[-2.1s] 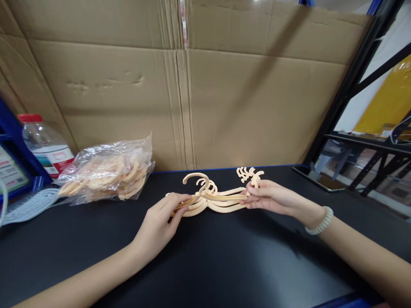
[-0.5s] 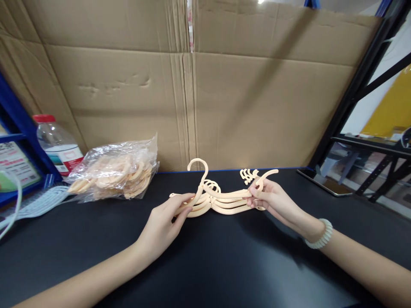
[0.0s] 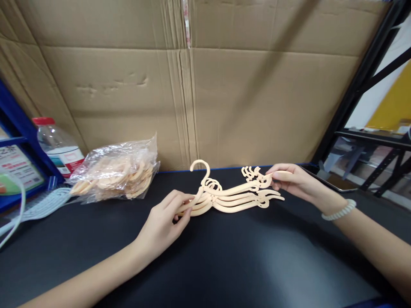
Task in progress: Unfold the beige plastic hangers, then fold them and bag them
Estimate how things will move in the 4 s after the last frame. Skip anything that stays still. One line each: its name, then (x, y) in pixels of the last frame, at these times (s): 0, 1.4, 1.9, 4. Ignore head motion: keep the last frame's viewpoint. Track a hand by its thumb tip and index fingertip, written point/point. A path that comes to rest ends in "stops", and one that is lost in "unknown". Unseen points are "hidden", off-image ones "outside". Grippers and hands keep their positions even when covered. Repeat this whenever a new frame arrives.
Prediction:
beige plastic hanger: (204, 187) (216, 196) (215, 196) (209, 200)
left hand: (187, 207)/(194, 201) (189, 213)/(200, 206) (187, 212)/(200, 205) (196, 277)/(189, 281)
right hand: (271, 176)/(266, 177) (268, 196)/(271, 196) (268, 196)/(271, 196) (258, 185)/(258, 188)

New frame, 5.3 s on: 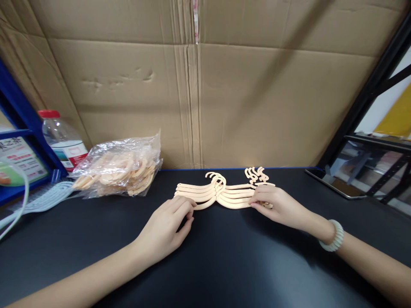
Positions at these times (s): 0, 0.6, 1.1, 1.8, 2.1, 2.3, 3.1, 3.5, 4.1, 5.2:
small beige hanger end piece: hidden hidden hidden hidden hidden hidden hidden (259, 176) (260, 176) (197, 224)
left hand: (188, 217)/(191, 223) (189, 219)/(199, 218) (189, 220)/(199, 215) (189, 211)/(197, 190) (188, 208)/(196, 189) (191, 218)/(205, 205) (196, 233)/(210, 233) (195, 233)/(210, 233) (194, 233)/(208, 235) (217, 237)/(215, 232)
right hand: (252, 202)/(250, 209) (249, 205)/(246, 211) (249, 205)/(245, 209) (244, 219)/(239, 188) (246, 216)/(241, 188) (254, 190)/(247, 176) (262, 183)/(257, 181) (264, 180)/(260, 179) (262, 177)/(260, 180) (213, 232)/(215, 232)

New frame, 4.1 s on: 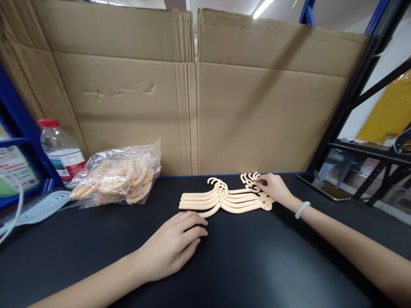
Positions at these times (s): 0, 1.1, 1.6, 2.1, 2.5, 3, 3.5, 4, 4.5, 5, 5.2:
beige plastic hanger: (220, 203) (220, 203) (221, 204) (218, 198) (225, 196) (233, 197) (241, 199) (240, 204) (237, 209) (235, 204) (235, 198)
small beige hanger end piece: (256, 182) (199, 229) (175, 204) (174, 201) (172, 199) (168, 197) (173, 199) (178, 198) (176, 201) (170, 202) (166, 204)
left hand: (196, 238)/(209, 240) (219, 240)/(216, 237) (190, 208)/(185, 215) (191, 207)/(187, 213) (190, 207)/(187, 210) (186, 203)/(181, 205) (187, 207)/(183, 208) (188, 211)/(185, 211) (189, 213)/(182, 214) stops
right hand: (258, 183)/(256, 185) (215, 236)/(217, 236) (240, 209)/(240, 207) (233, 205)/(232, 206) (236, 201)/(237, 203) (244, 201)/(241, 210) (244, 204)/(239, 210) (244, 208)/(237, 212) (244, 211)/(232, 211) (243, 209)/(244, 220) (244, 207)/(245, 216)

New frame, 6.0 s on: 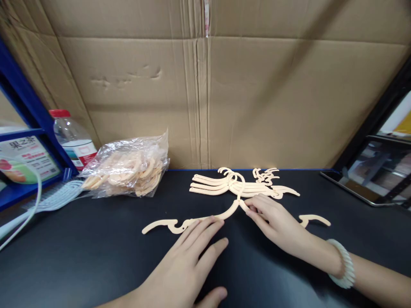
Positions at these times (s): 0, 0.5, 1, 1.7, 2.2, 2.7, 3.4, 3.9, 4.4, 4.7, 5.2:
small beige hanger end piece: hidden hidden hidden hidden hidden hidden (264, 173) (269, 172) (220, 224) (206, 230) (195, 219)
left hand: (216, 286)/(232, 244) (216, 285)/(229, 241) (216, 285)/(231, 243) (216, 285)/(233, 242) (218, 282)/(233, 244) (215, 276)/(234, 243) (214, 281)/(232, 247) (213, 284)/(233, 250) (228, 252)/(230, 237) (223, 234)/(218, 243) (217, 228)/(210, 233)
right hand: (248, 210)/(247, 216) (246, 215)/(243, 220) (248, 213)/(243, 215) (267, 242)/(252, 223) unknown

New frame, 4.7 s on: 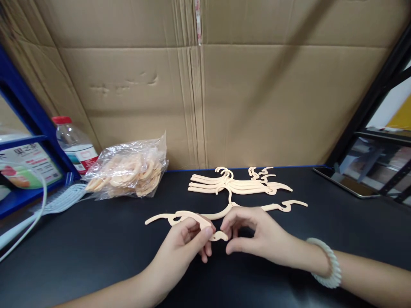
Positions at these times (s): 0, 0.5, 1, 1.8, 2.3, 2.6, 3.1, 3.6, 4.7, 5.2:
beige plastic hanger: (226, 187) (226, 186) (232, 169) (249, 185) (246, 191) (240, 189) (235, 173) (234, 181) (230, 201) (231, 200)
small beige hanger end piece: (203, 223) (193, 214) (166, 192) (174, 194) (175, 200) (168, 200) (163, 203) (167, 210) (170, 213) (172, 209)
left hand: (218, 225)/(214, 235) (212, 220)/(207, 226) (189, 197)/(185, 198) (191, 203)/(185, 204) (191, 213)/(183, 215) (188, 215)/(176, 213) (183, 204)/(174, 206) (207, 266)/(231, 262) (206, 259)/(225, 241) (206, 258)/(224, 239)
right hand: (225, 239)/(225, 230) (248, 193)/(250, 193) (254, 181)/(254, 181) (265, 191)/(267, 191) (263, 192)/(263, 194) (261, 195)/(263, 197) (258, 190)/(253, 189) (258, 197)/(257, 199) (263, 210)/(254, 204) (263, 208)/(258, 210)

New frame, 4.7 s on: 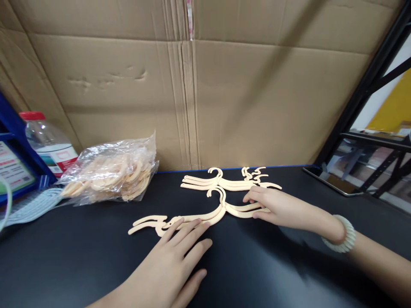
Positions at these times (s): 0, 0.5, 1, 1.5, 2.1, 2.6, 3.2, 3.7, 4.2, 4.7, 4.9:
small beige hanger end piece: (158, 219) (161, 215) (162, 212) stops
small beige hanger end piece: hidden hidden hidden hidden hidden hidden (257, 172) (257, 172) (260, 174) (241, 174) (208, 224)
left hand: (197, 267)/(218, 247) (197, 267)/(216, 245) (201, 264)/(216, 243) (201, 275)/(219, 252) (202, 276)/(219, 253) (202, 275)/(221, 253) (203, 277)/(220, 253) (204, 276)/(221, 254) (204, 276)/(221, 255) (211, 265)/(222, 244) (215, 252)/(220, 229)
right hand: (257, 211)/(247, 206) (257, 210)/(251, 212) (258, 209)/(253, 211) (256, 208)/(251, 210) (254, 207)/(253, 211) (254, 206)/(254, 212) (265, 179)/(260, 181) (266, 173)/(254, 168) (261, 173)/(255, 173) (246, 179)/(243, 176) (225, 223)/(219, 220)

